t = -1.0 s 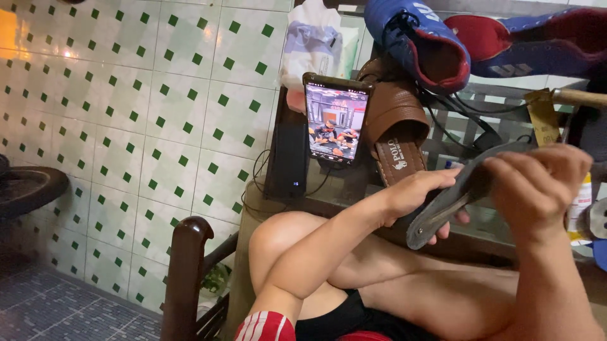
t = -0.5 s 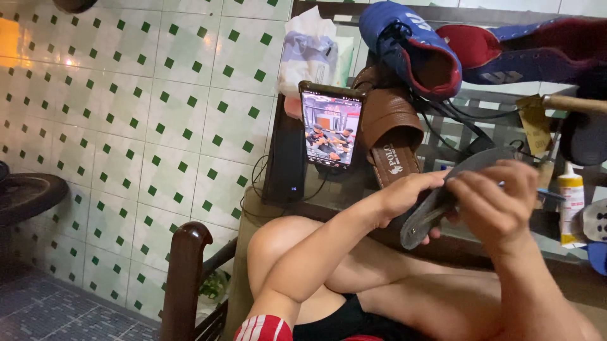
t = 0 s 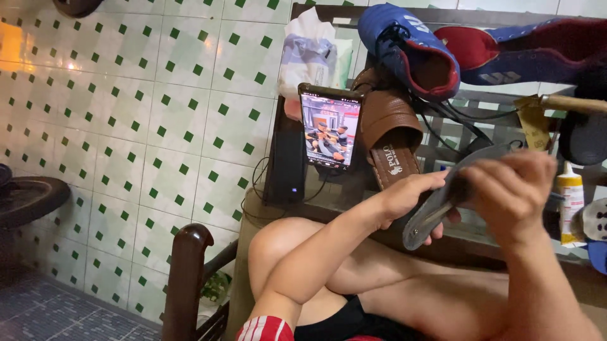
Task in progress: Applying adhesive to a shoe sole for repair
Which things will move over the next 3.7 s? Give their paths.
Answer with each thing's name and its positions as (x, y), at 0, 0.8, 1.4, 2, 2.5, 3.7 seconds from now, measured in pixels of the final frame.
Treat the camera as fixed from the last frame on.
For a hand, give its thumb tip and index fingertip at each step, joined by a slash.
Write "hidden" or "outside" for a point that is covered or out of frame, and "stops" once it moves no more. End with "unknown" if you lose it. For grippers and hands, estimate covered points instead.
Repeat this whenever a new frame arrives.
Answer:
left hand: (439, 178)/(462, 183) (441, 181)/(463, 183) (442, 181)/(466, 183) (441, 179)/(467, 183) (443, 182)/(469, 179) (438, 174)/(463, 168)
right hand: (470, 175)/(469, 172) (471, 172)/(473, 167) (481, 167)/(479, 162) (471, 176)/(461, 173) (476, 178)/(471, 168) (478, 168)/(464, 161)

